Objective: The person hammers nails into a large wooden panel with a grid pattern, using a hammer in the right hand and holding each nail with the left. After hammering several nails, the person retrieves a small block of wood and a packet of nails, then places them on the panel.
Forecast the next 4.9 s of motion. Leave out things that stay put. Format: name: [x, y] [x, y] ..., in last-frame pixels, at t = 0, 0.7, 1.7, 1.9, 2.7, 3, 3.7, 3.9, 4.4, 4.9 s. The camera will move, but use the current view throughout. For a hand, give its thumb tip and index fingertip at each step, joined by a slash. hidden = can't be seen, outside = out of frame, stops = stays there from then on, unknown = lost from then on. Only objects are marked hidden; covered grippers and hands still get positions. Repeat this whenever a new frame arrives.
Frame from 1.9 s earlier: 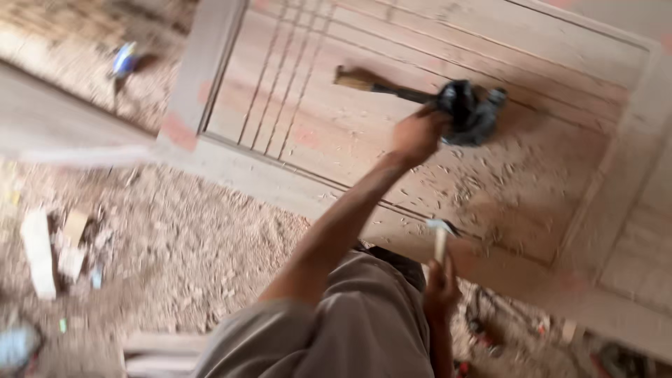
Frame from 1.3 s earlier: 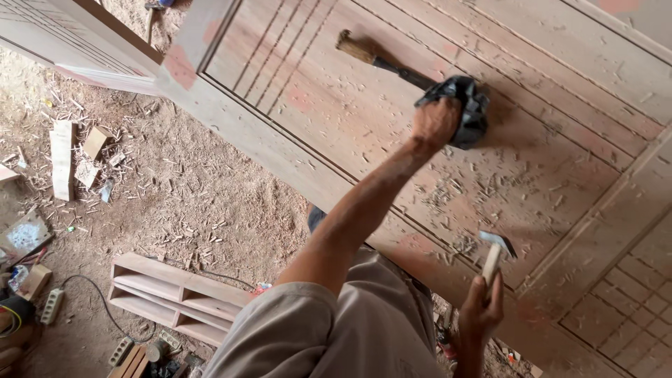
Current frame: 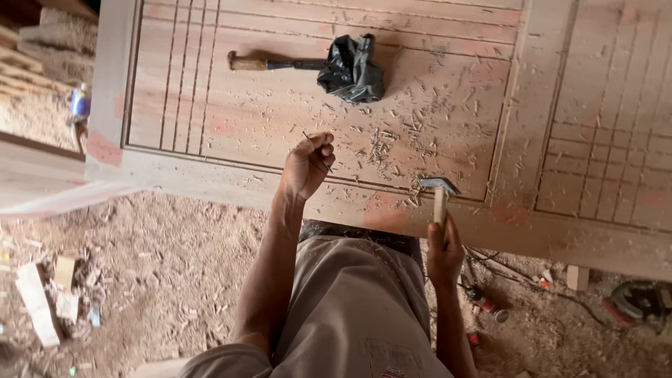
claw hammer with pale wooden handle: [440, 206] [461, 210] [448, 219] [447, 215] [431, 190] [435, 188] [453, 199] [439, 193] [445, 189] [448, 190]
small metal nail: [309, 139] [374, 163] [397, 167] [399, 168] [424, 170] [429, 171] hidden hidden hidden hidden
left hand: [317, 137]/[321, 140] [364, 162]/[370, 156] [395, 164]/[396, 161] [396, 167]/[397, 163] [420, 170]/[425, 157] [422, 171]/[426, 157] [403, 167]/[420, 151] [404, 168]/[417, 157] [408, 182]/[416, 164] [388, 211]/[397, 172]
right hand: [435, 228]/[446, 212] [448, 229]/[464, 216] [438, 236]/[454, 227] [435, 234]/[453, 222] [426, 215]/[444, 198] [431, 214]/[447, 198] [442, 220]/[460, 208] [433, 217]/[448, 203] [440, 214]/[455, 199] [446, 216]/[458, 200]

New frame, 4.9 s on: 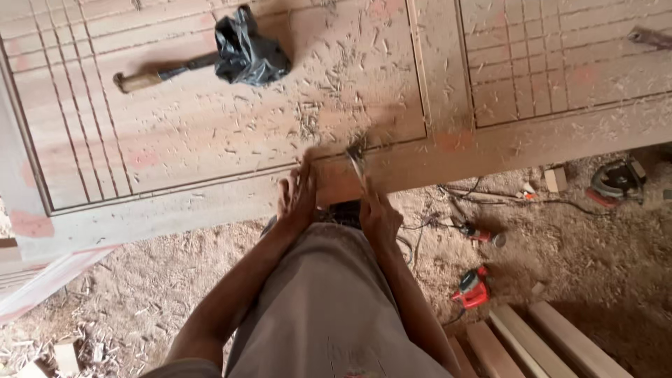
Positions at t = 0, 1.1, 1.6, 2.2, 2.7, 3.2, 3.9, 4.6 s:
claw hammer with pale wooden handle: [359, 170] [368, 162] [410, 190] [388, 184] [357, 171] [399, 197] [352, 120] [347, 104]
wood chisel with wooden handle: [166, 73] [166, 73] [166, 73] [166, 73] [166, 73] [166, 73] [137, 127] [451, 91]
left hand: [319, 207]/[311, 167] [320, 207]/[311, 168] [329, 160]/[329, 157] [334, 144]/[348, 145] [332, 141]/[350, 141] [223, 95]/[225, 95] [147, 126]/[147, 146] [450, 101]/[451, 101]
right hand: [367, 196]/[371, 177] [372, 190]/[381, 172] [403, 212]/[418, 196] [383, 207]/[397, 192] [363, 198]/[369, 180] [392, 213]/[400, 210] [363, 139]/[370, 126] [469, 129]/[470, 123]

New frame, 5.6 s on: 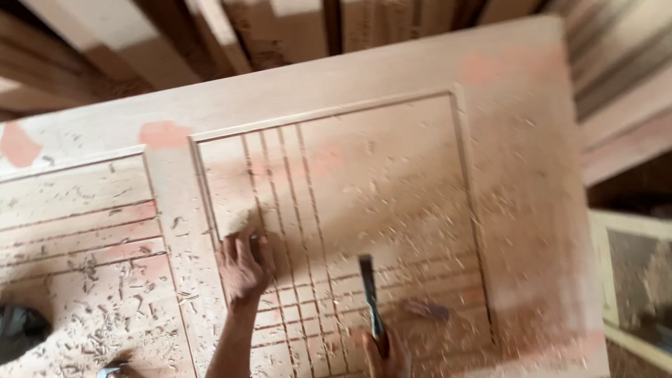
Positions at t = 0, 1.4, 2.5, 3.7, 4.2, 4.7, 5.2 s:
claw hammer with pale wooden handle: [113, 372] [113, 372] [113, 372] [113, 372] [113, 372] [113, 372] outside
wood chisel with wooden handle: [374, 312] outside outside outside outside outside outside
left hand: [259, 238]/[251, 226] [246, 222]/[240, 216] [241, 216]/[233, 213] [244, 216]/[234, 213] [257, 240]/[245, 227] outside outside
right hand: [369, 336]/[376, 327] outside outside outside outside outside outside

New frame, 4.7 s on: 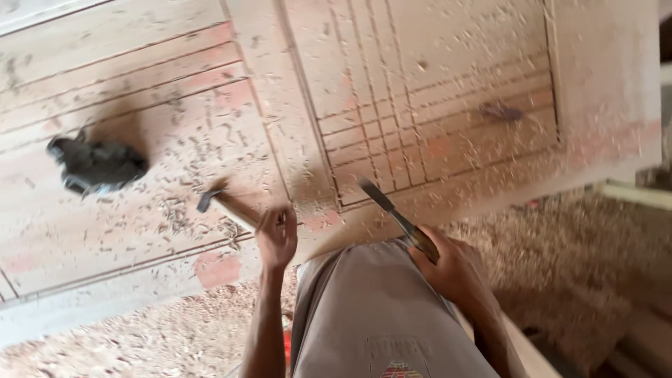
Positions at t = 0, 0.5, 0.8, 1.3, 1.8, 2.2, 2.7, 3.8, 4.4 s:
claw hammer with pale wooden handle: [231, 209] [238, 214] [235, 213] [227, 207] [339, 198] [338, 198] [324, 199] [449, 144] [430, 137]
wood chisel with wooden handle: [400, 219] [223, 221] [183, 229] [180, 203] [178, 210] stops
black plastic bag of nails: [97, 164] [97, 164] [97, 164] [97, 164] [87, 154] [87, 157] [85, 152] stops
small metal nail: hidden hidden hidden hidden hidden hidden hidden [297, 177] [291, 159]
left hand: [291, 211]/[289, 209] [227, 236]/[240, 225] [204, 236]/[194, 232] [191, 217]/[182, 212] [81, 165]/[84, 151] [95, 155]/[103, 158] [84, 161]/[74, 168] [309, 170]/[316, 176] [305, 159]/[303, 160]
right hand: [412, 251]/[420, 226] [264, 263]/[258, 247] [257, 256]/[257, 244] [235, 225]/[233, 195] [343, 222]/[354, 217] [343, 222]/[354, 215] [331, 222]/[343, 216] [446, 172]/[458, 182] [432, 168]/[438, 172]

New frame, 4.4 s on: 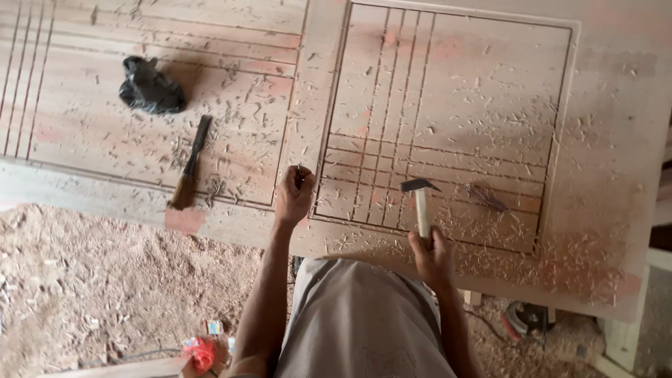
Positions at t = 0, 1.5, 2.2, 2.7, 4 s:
claw hammer with pale wooden handle: [422, 208] [397, 225] [379, 224] [362, 228] [361, 225]
small metal nail: [299, 171] [333, 223] [337, 223] [343, 222] [340, 216]
left hand: [310, 176]/[309, 177] [334, 220]/[334, 221] [332, 224]/[337, 219] [344, 223]/[336, 208] [335, 230]/[327, 201]
right hand: [413, 235]/[417, 242] [398, 242]/[406, 244] [384, 244]/[389, 232] [374, 247]/[373, 223] [376, 244]/[372, 222]

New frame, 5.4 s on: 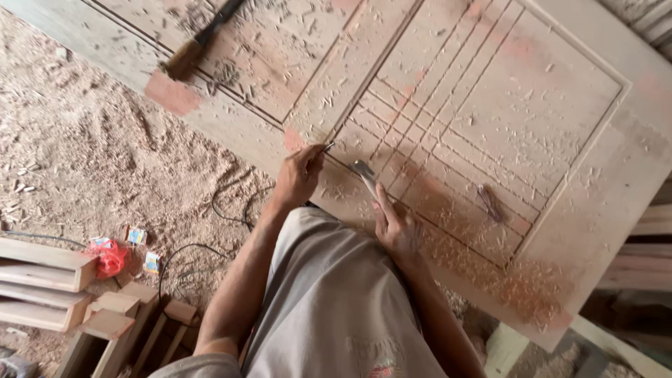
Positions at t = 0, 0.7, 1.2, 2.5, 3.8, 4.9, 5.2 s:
claw hammer with pale wooden handle: [371, 184] [390, 190] [380, 197] [365, 167] [330, 171] [388, 211] [426, 232]
left hand: [317, 155]/[324, 147] [335, 161]/[333, 159] [332, 163]/[332, 164] outside outside outside outside
right hand: [375, 204]/[380, 183] [390, 211]/[401, 193] [380, 216]/[390, 198] [356, 186]/[375, 173] [319, 187]/[341, 181] [383, 230]/[397, 221] [420, 253]/[432, 244]

